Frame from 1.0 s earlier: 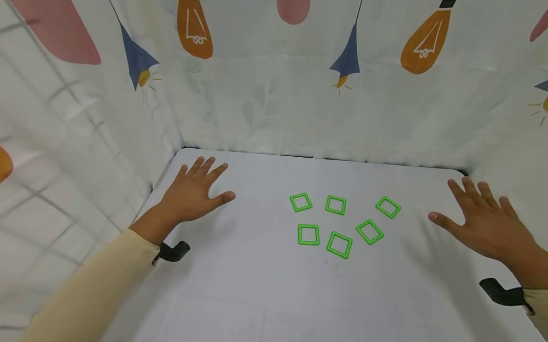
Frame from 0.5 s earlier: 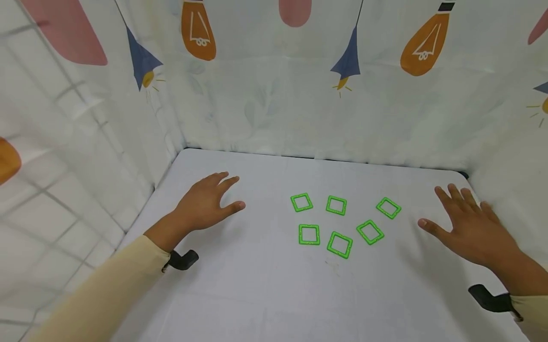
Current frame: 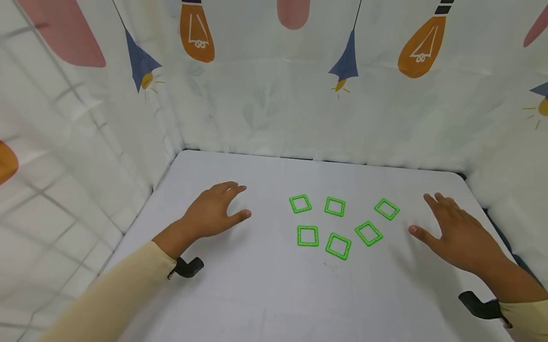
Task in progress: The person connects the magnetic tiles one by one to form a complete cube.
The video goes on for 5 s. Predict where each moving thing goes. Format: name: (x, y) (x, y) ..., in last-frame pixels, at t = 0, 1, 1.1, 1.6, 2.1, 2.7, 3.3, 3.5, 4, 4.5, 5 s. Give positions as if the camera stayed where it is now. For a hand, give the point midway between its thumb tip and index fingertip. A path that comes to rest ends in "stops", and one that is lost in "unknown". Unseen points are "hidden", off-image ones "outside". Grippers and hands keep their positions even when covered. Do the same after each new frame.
left hand: (237, 202) (254, 218) (256, 220) (266, 228) (274, 234) (283, 238) (288, 238) stops
right hand: (415, 214) (398, 225) (397, 225) (391, 227) (386, 227) (380, 229) (375, 230) (375, 230) (370, 233) (366, 234) (362, 236)

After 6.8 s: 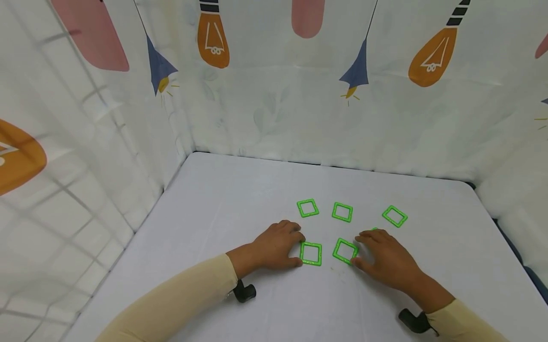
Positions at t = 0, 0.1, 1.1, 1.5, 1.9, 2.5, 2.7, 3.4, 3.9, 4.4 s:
green square magnetic tile: (346, 251) (345, 251) (345, 251) (347, 251) (345, 246) (336, 239) (334, 238) (326, 235) (322, 234) (318, 234)
right hand: (348, 253) (347, 253) (346, 255) (348, 250) (347, 248) (339, 243) (336, 243) (329, 240) (323, 239) (320, 239)

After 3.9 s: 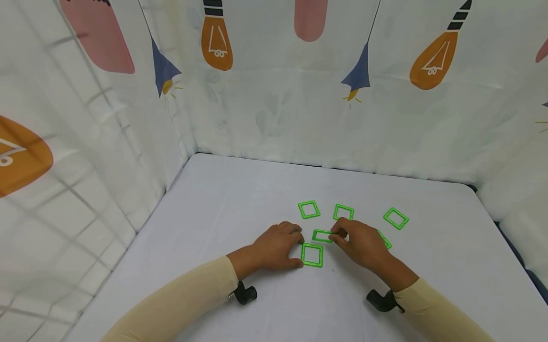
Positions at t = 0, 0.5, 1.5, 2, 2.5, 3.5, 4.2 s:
green square magnetic tile: (324, 236) (320, 235) (316, 237) (314, 238) stops
right hand: (325, 241) (321, 240) (316, 242) stops

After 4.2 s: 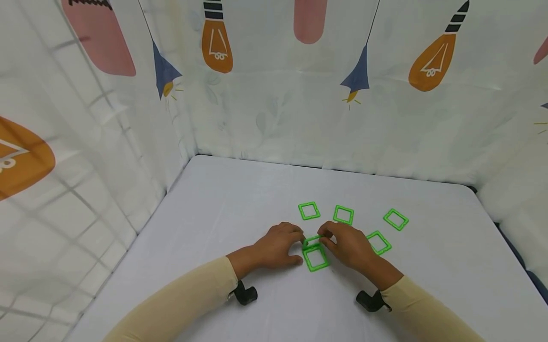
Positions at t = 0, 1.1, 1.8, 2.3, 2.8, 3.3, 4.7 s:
right hand: (312, 242) (307, 243) (320, 242) (333, 243) (344, 244) (355, 243) (377, 249)

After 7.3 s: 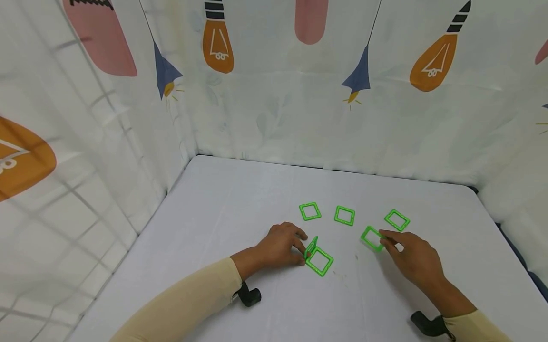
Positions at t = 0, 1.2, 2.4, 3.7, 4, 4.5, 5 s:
green square magnetic tile: (372, 238) (356, 236) (341, 238) (329, 244) stops
right hand: (376, 240) (357, 239) (341, 242) (328, 246) stops

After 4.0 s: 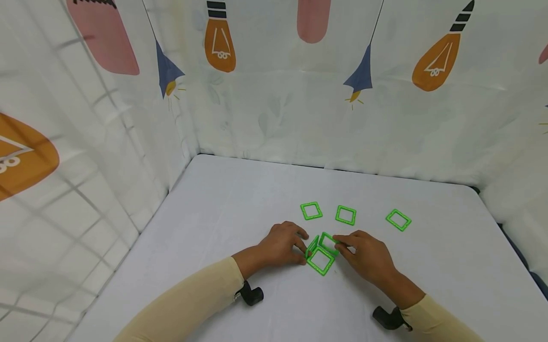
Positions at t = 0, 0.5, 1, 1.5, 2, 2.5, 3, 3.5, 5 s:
green square magnetic tile: (313, 247) (312, 247) (312, 246) (312, 247) (312, 247) (312, 248) (313, 251) (311, 251) (313, 264)
green square magnetic tile: (330, 243) (329, 244) (328, 245) (327, 246) (328, 246) (328, 245) (327, 245) (323, 244) (312, 246)
left hand: (299, 261) (299, 261) (299, 261) (300, 261) (299, 261) (298, 262) (297, 251) (301, 247) (298, 261)

